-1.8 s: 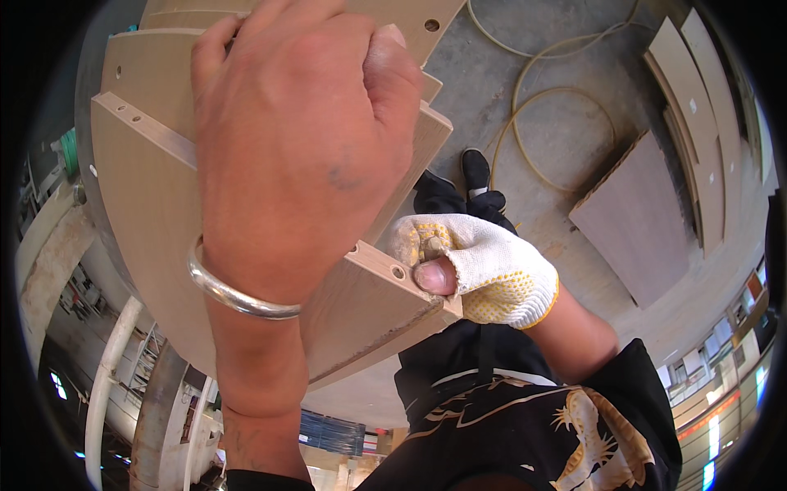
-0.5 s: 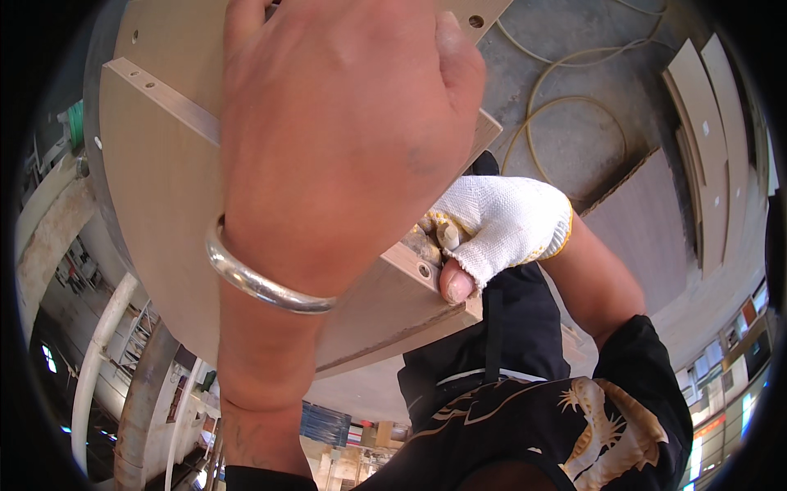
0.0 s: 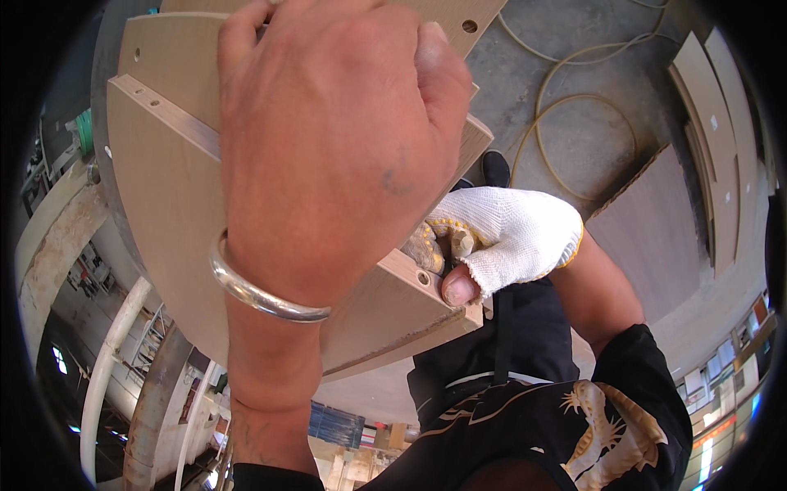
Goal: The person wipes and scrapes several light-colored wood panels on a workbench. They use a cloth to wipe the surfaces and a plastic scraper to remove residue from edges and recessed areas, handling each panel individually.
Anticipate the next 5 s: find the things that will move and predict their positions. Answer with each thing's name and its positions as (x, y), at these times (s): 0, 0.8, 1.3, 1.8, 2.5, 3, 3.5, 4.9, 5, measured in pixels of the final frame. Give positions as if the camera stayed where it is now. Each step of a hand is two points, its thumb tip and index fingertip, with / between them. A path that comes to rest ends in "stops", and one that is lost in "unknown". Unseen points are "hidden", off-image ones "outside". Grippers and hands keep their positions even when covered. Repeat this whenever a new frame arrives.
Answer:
light wood panel with groove: (184, 239) (184, 239) (184, 239) (184, 239) (203, 252) (195, 247) (192, 247) stops
right hand: (433, 303)/(414, 269) (429, 311)/(418, 274) (432, 299)/(416, 270) (427, 270)/(390, 252) (433, 275)/(396, 267) (427, 283)/(393, 274) (436, 276)/(402, 272) (476, 276)/(431, 282) (476, 279)/(431, 283)

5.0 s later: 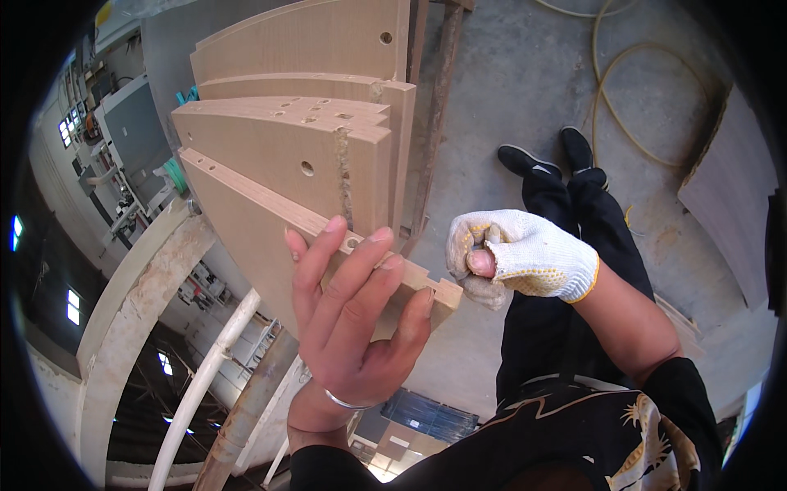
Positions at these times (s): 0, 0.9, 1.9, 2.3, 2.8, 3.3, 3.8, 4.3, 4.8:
light wood panel with groove: (264, 258) (269, 263) (259, 252) (254, 249) (255, 243) (251, 239) (253, 241) (254, 249) (243, 249)
left hand: (409, 292)/(399, 264) (409, 289)/(401, 261) (409, 290)/(400, 296) (406, 297)/(417, 300) (416, 293)/(419, 297) (420, 303)/(419, 296) (413, 300)/(412, 302) (418, 294)/(415, 296) (417, 293)/(390, 270)
right hand: (477, 263)/(457, 270) (486, 257)/(467, 266) (492, 252)/(480, 258) (494, 242)/(484, 251) (488, 245)/(483, 254) (481, 237)/(478, 249) (477, 239)/(475, 249) (481, 243)/(479, 251) (496, 248)/(492, 257)

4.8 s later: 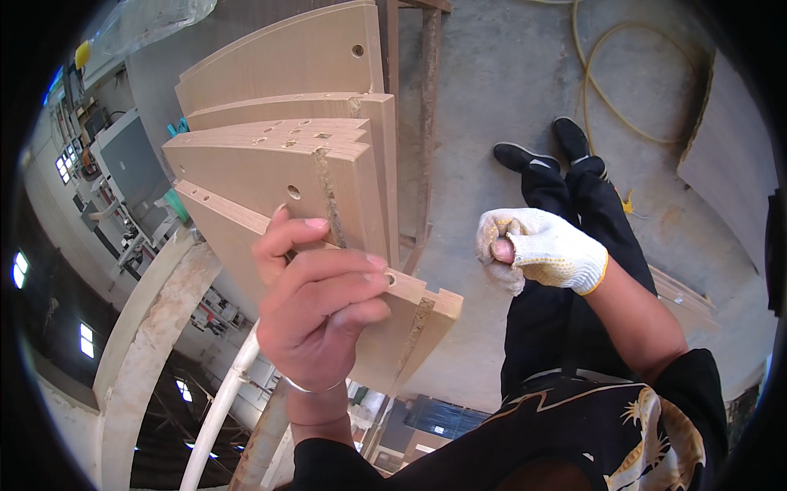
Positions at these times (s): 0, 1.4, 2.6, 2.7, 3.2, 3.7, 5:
light wood panel with groove: (246, 276) (305, 278) (293, 287) (294, 289) (284, 292) (284, 292) (274, 290)
small flat scraper blade: (510, 243) (530, 249) hidden hidden hidden hidden hidden
left hand: (419, 305)/(390, 285) (431, 299)/(432, 289) (442, 311)/(414, 291) (444, 309)/(416, 292) (437, 309)/(404, 288) (440, 312)/(407, 291) (427, 319)/(408, 295)
right hand: (496, 251)/(494, 259) (519, 250)/(518, 260) (449, 286)/(463, 298) (447, 289)/(465, 297) (425, 287)/(455, 290) (420, 286)/(454, 291) (432, 272)/(449, 284)

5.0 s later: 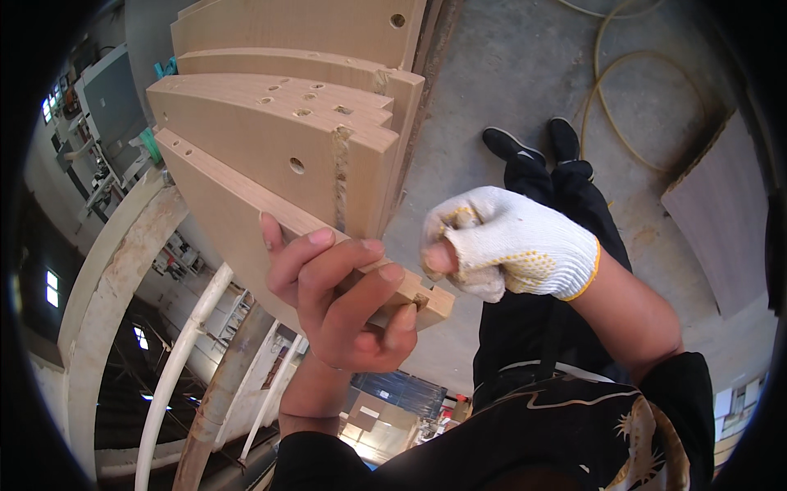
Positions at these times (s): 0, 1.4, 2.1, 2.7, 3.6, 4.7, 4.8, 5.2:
light wood panel with groove: (243, 245) (327, 233) (327, 233) (343, 230) (351, 236) (339, 209) stops
small flat scraper blade: hidden hidden hidden (415, 29) outside stops
left hand: (410, 303)/(395, 278) (499, 355)/(493, 357) (479, 311)/(475, 288) (369, 219)/(329, 181) (334, 244)/(300, 209) outside outside outside
right hand: (427, 263)/(436, 272) (589, 236)/(577, 257) (608, 208)/(584, 191) outside outside outside/(257, 475) (253, 488)/(268, 472) (269, 488)/(283, 470)

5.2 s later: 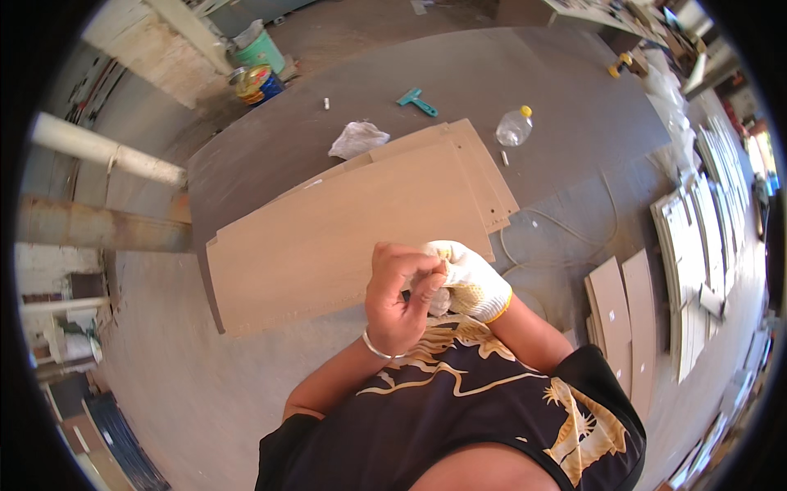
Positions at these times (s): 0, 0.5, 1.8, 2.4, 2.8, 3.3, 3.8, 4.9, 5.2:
light wood panel with groove: (344, 236) (344, 236) (344, 236) (344, 236) (344, 236) (356, 228) (363, 226) stops
off-white wiping cloth: (358, 140) (358, 140) (413, 212) (483, 301) (503, 313) (546, 304) (539, 277) (553, 215) (553, 200)
clear plastic bottle with yellow cap: (514, 128) (514, 128) (514, 128) (514, 128) (514, 128) (514, 128) (514, 128) (552, 131) (539, 151)
left hand: (443, 272)/(436, 270) (385, 285)/(382, 294) (408, 236)/(403, 207) (490, 294)/(498, 285) (490, 302)/(496, 290) (461, 236)/(472, 221) (487, 226)/(491, 198) (553, 146)/(557, 147) (531, 151)/(540, 143)
right hand: (430, 266)/(426, 271) (420, 232)/(415, 234) (454, 213)/(409, 206) (532, 328)/(489, 290) (509, 333)/(501, 312) (554, 321)/(549, 309) (553, 289)/(540, 276) (569, 217)/(559, 209) (572, 204)/(561, 192)

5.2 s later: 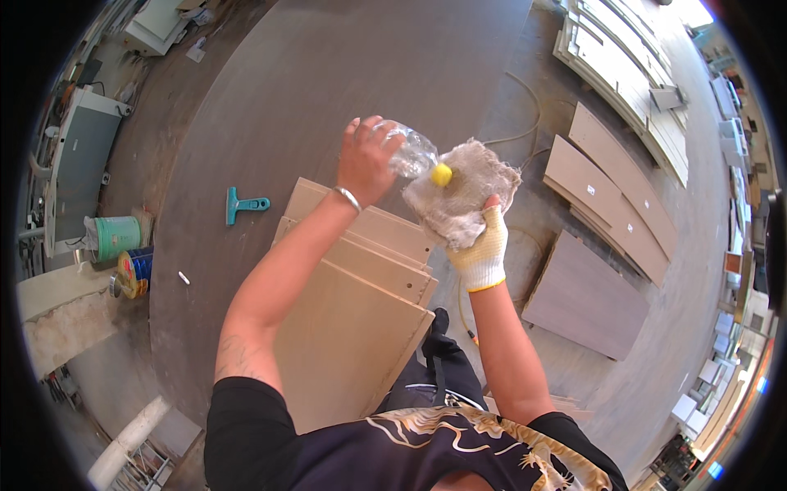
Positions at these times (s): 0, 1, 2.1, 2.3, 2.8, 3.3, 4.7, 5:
off-white wiping cloth: (465, 193) (315, 240) (402, 344) (420, 310) (514, 246) (408, 305) (323, 474) (384, 405)
clear plastic bottle with yellow cap: (406, 151) (368, 139) stops
left hand: (396, 157)/(399, 140) (316, 415)/(290, 406) (314, 410)/(287, 401) (313, 409)/(286, 399) (314, 400)/(287, 392) (310, 419)/(298, 401) (364, 443)/(350, 432) (381, 459)/(368, 450)
right hand: (494, 197)/(469, 181) (309, 271)/(303, 246) (395, 358)/(386, 338) (405, 342)/(397, 322) (489, 267)/(486, 253) (404, 322)/(385, 312) (338, 476)/(331, 479) (396, 413)/(385, 408)

